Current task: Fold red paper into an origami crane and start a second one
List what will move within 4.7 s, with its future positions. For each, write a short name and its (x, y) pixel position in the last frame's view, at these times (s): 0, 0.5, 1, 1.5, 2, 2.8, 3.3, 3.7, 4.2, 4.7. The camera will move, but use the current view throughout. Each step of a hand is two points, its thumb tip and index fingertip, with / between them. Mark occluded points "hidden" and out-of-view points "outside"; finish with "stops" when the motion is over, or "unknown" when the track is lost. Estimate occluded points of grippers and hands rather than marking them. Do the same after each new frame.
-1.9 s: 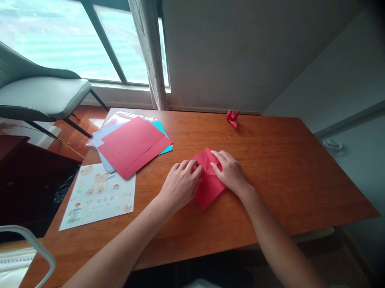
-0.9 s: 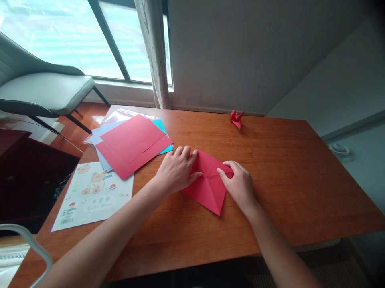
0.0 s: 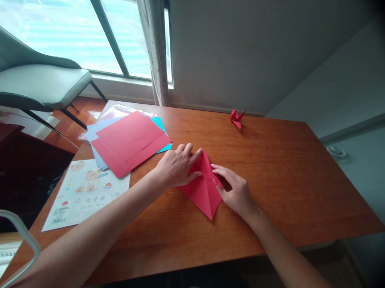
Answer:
left hand: (201, 173)/(201, 150) (202, 174)/(201, 150) (204, 174)/(203, 150) (203, 174)/(203, 149) (204, 173)/(203, 149) (203, 173)/(202, 149) (204, 173)/(202, 149) (201, 172)/(202, 153) (200, 178)/(206, 168) (201, 178)/(208, 166)
right hand: (218, 181)/(211, 170) (217, 184)/(206, 171) (218, 184)/(206, 176) stops

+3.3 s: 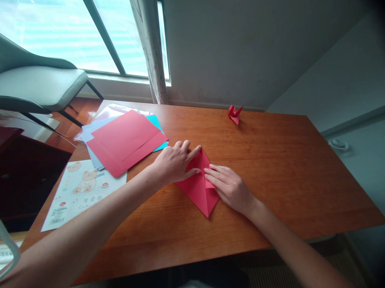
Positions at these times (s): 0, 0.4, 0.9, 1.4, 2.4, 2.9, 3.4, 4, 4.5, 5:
left hand: (201, 171)/(199, 147) (198, 170)/(199, 150) (197, 175)/(203, 165) (197, 175)/(205, 163) (198, 175)/(205, 164) (199, 175)/(205, 165) (198, 176)/(206, 164) stops
right hand: (215, 183)/(202, 176) (214, 183)/(202, 176) (214, 183)/(203, 176) (214, 183)/(202, 176) (215, 184)/(209, 171) (216, 177)/(209, 168) (213, 180)/(209, 164) (213, 169)/(205, 155) (210, 162)/(203, 150) (208, 155)/(202, 146)

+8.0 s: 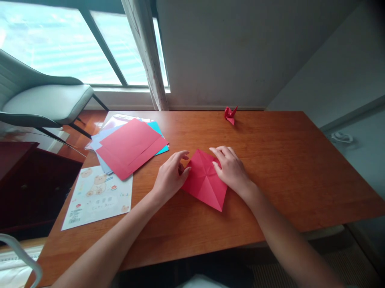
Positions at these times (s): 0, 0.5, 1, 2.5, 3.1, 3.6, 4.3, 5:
left hand: (187, 168)/(189, 157) (188, 161)/(185, 152) (186, 172)/(193, 157) (191, 180)/(204, 163) (192, 183)/(202, 162) (191, 185)/(201, 167) (191, 186)/(201, 170) (189, 183)/(201, 170)
right hand: (215, 161)/(209, 150) (204, 172)/(197, 164) (202, 174)/(195, 165) (203, 173)/(199, 163) stops

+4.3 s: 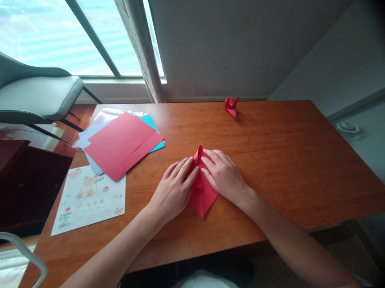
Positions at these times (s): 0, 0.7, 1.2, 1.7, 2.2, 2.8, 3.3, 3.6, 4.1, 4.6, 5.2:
left hand: (189, 185)/(200, 168) (187, 182)/(199, 168) (186, 181)/(198, 166) (182, 176)/(191, 160) (181, 175)/(187, 157) (186, 182)/(199, 163) (188, 183)/(201, 165) (188, 184)/(201, 166) (188, 183)/(200, 167) (183, 180)/(194, 163) (188, 182)/(198, 169)
right hand: (203, 168)/(200, 158) (204, 168)/(200, 158) (204, 169)/(200, 158) (201, 172)/(190, 164) (200, 173)/(187, 165) (205, 170)/(198, 165) (205, 164)/(202, 154) (204, 159)/(202, 152) (205, 158)/(200, 146) (206, 163)/(202, 150) (208, 176)/(203, 163)

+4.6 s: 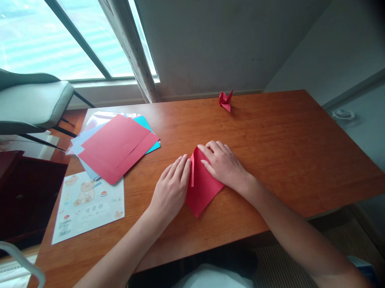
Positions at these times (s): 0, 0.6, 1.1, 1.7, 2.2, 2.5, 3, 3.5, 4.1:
left hand: (182, 180)/(191, 161) (187, 181)/(196, 167) (188, 181)/(198, 169) (188, 182)/(199, 169) (186, 179)/(196, 162) (180, 166)/(186, 158) (183, 160)/(181, 163) (174, 161)/(173, 165) (179, 173)/(182, 159)
right hand: (204, 160)/(199, 148) (206, 173)/(201, 161) (206, 173)/(201, 161) (206, 173)/(200, 161) (202, 168)/(199, 156) stops

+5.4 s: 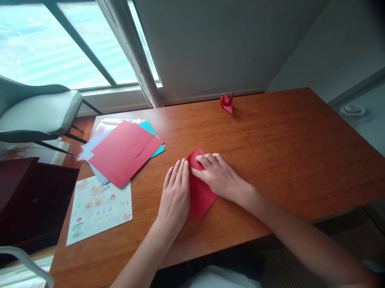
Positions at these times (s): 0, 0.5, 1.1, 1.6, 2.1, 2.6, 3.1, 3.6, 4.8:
left hand: (180, 186)/(190, 161) (183, 185)/(195, 165) (184, 187)/(197, 168) (193, 189)/(201, 167) (201, 192)/(201, 168) (193, 190)/(200, 169) (189, 189)/(201, 169) (193, 189)/(202, 174) (194, 188)/(203, 178)
right hand: (201, 173)/(188, 168) (204, 171)/(195, 159) (204, 169)/(195, 154) (202, 166)/(196, 152) (202, 166)/(196, 152) stops

